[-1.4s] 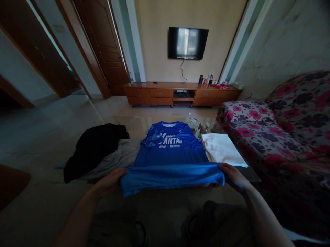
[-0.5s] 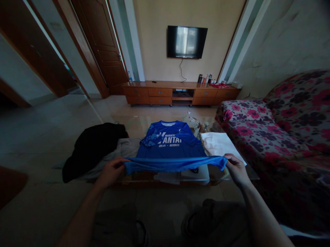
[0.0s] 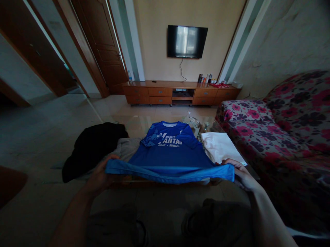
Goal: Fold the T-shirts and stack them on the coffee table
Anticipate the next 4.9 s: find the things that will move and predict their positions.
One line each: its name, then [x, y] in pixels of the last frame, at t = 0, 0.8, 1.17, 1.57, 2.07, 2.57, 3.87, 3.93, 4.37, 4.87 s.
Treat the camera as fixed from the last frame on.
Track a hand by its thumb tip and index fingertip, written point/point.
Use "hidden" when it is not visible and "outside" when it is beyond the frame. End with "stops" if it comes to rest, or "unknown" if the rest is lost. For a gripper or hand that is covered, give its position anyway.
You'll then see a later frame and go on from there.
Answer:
blue printed T-shirt: [171, 152] [170, 169] [168, 172] [170, 158] stops
left hand: [120, 168]/[119, 161] [118, 188]/[120, 186] [109, 198]/[114, 195] [128, 149]/[128, 148] [140, 150]/[138, 153] unknown
right hand: [229, 166]/[224, 165] [232, 182]/[232, 186] [233, 185]/[233, 189] [211, 149]/[209, 152] [204, 151]/[205, 153] [204, 149]/[205, 148] [205, 169]/[212, 173] [205, 172]/[213, 176] [209, 177]/[214, 176] [204, 161]/[207, 163]

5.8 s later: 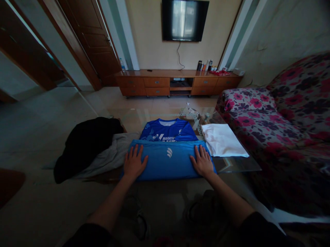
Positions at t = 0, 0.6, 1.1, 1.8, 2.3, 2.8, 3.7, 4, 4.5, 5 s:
blue printed T-shirt: [169, 152] [169, 152] [169, 152] [167, 151] [168, 151] [167, 152] [169, 159] stops
left hand: [147, 157]/[143, 147] [143, 151]/[140, 142] [143, 140]/[140, 139] [150, 128]/[150, 126] [148, 124]/[149, 123] [145, 126]/[143, 120] [141, 166]/[149, 160] [144, 165]/[146, 164] [140, 163]/[139, 162] [139, 166]/[134, 172]
right hand: [191, 157]/[196, 147] [189, 149]/[195, 140] [192, 135]/[195, 132] [186, 126]/[185, 124] [185, 123]/[186, 122] [188, 125]/[189, 121] [193, 164]/[187, 161] [194, 162]/[191, 161] [197, 155]/[200, 156] [198, 163]/[203, 167]

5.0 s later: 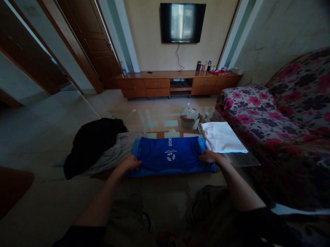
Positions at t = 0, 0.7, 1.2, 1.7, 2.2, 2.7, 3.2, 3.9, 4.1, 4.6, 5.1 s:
blue printed T-shirt: [170, 156] [170, 156] [170, 156] [170, 156] [170, 156] [170, 156] [169, 156] [169, 156] [169, 156] [178, 154] [184, 155]
left hand: [142, 162]/[138, 168] [152, 149]/[153, 145] [152, 151]/[150, 140] [164, 152]/[163, 143] [153, 153]/[152, 143] [133, 147]/[129, 145] [133, 151]/[129, 153] [139, 152]/[137, 154] [141, 152]/[139, 152] [155, 150]/[154, 148] [168, 148]/[169, 148]
right hand: [198, 158]/[203, 163] [190, 145]/[190, 141] [188, 142]/[193, 136] [168, 153]/[171, 143] [178, 151]/[182, 142] [188, 146]/[194, 138] [187, 147]/[192, 137] [187, 153]/[187, 144] [184, 153]/[183, 146] [173, 150]/[173, 147] [174, 150]/[175, 148]

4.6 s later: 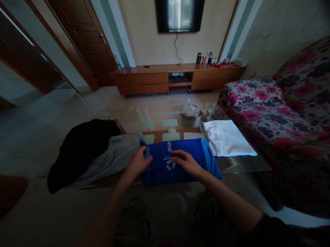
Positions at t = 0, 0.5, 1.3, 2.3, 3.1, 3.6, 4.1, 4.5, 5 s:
blue printed T-shirt: [178, 161] [185, 162] [194, 161] [186, 165] [180, 163] [177, 163] [176, 163] [175, 162] [176, 156]
left hand: [151, 157]/[150, 155] [166, 155]/[167, 155] [177, 162]/[173, 163] [169, 169]/[170, 158] [166, 155]/[168, 147] [171, 154]/[168, 144] [167, 153]/[162, 142] [171, 159]/[167, 148] [172, 160]/[170, 149]
right hand: [172, 159]/[171, 153] [173, 158]/[175, 154] [207, 153]/[208, 147] [195, 161]/[203, 150] [196, 156]/[202, 155] [179, 156]/[182, 146] [182, 147]/[187, 138] [178, 159]/[182, 146] [175, 163]/[177, 150]

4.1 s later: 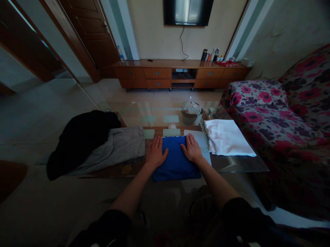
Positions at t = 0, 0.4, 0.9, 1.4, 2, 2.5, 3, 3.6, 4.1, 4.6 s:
blue printed T-shirt: [175, 158] [174, 157] [175, 152] [175, 152] [173, 151] [169, 155] [166, 188] [172, 180] [186, 169] [185, 161]
left hand: [167, 149]/[162, 138] [170, 155]/[167, 143] [171, 156]/[169, 145] [172, 161]/[170, 148] [178, 175]/[182, 158] [177, 164]/[179, 153] [171, 165]/[179, 154] [173, 178]/[179, 161] [168, 174]/[170, 175] [169, 156]/[173, 153]
right hand: [182, 144]/[188, 135] [177, 155]/[182, 143] [174, 158]/[176, 146] [181, 154]/[187, 143] [187, 153]/[196, 147] [185, 145]/[188, 142] [192, 162]/[179, 150] [185, 166]/[179, 162] [203, 158]/[202, 155] [208, 148]/[199, 142]

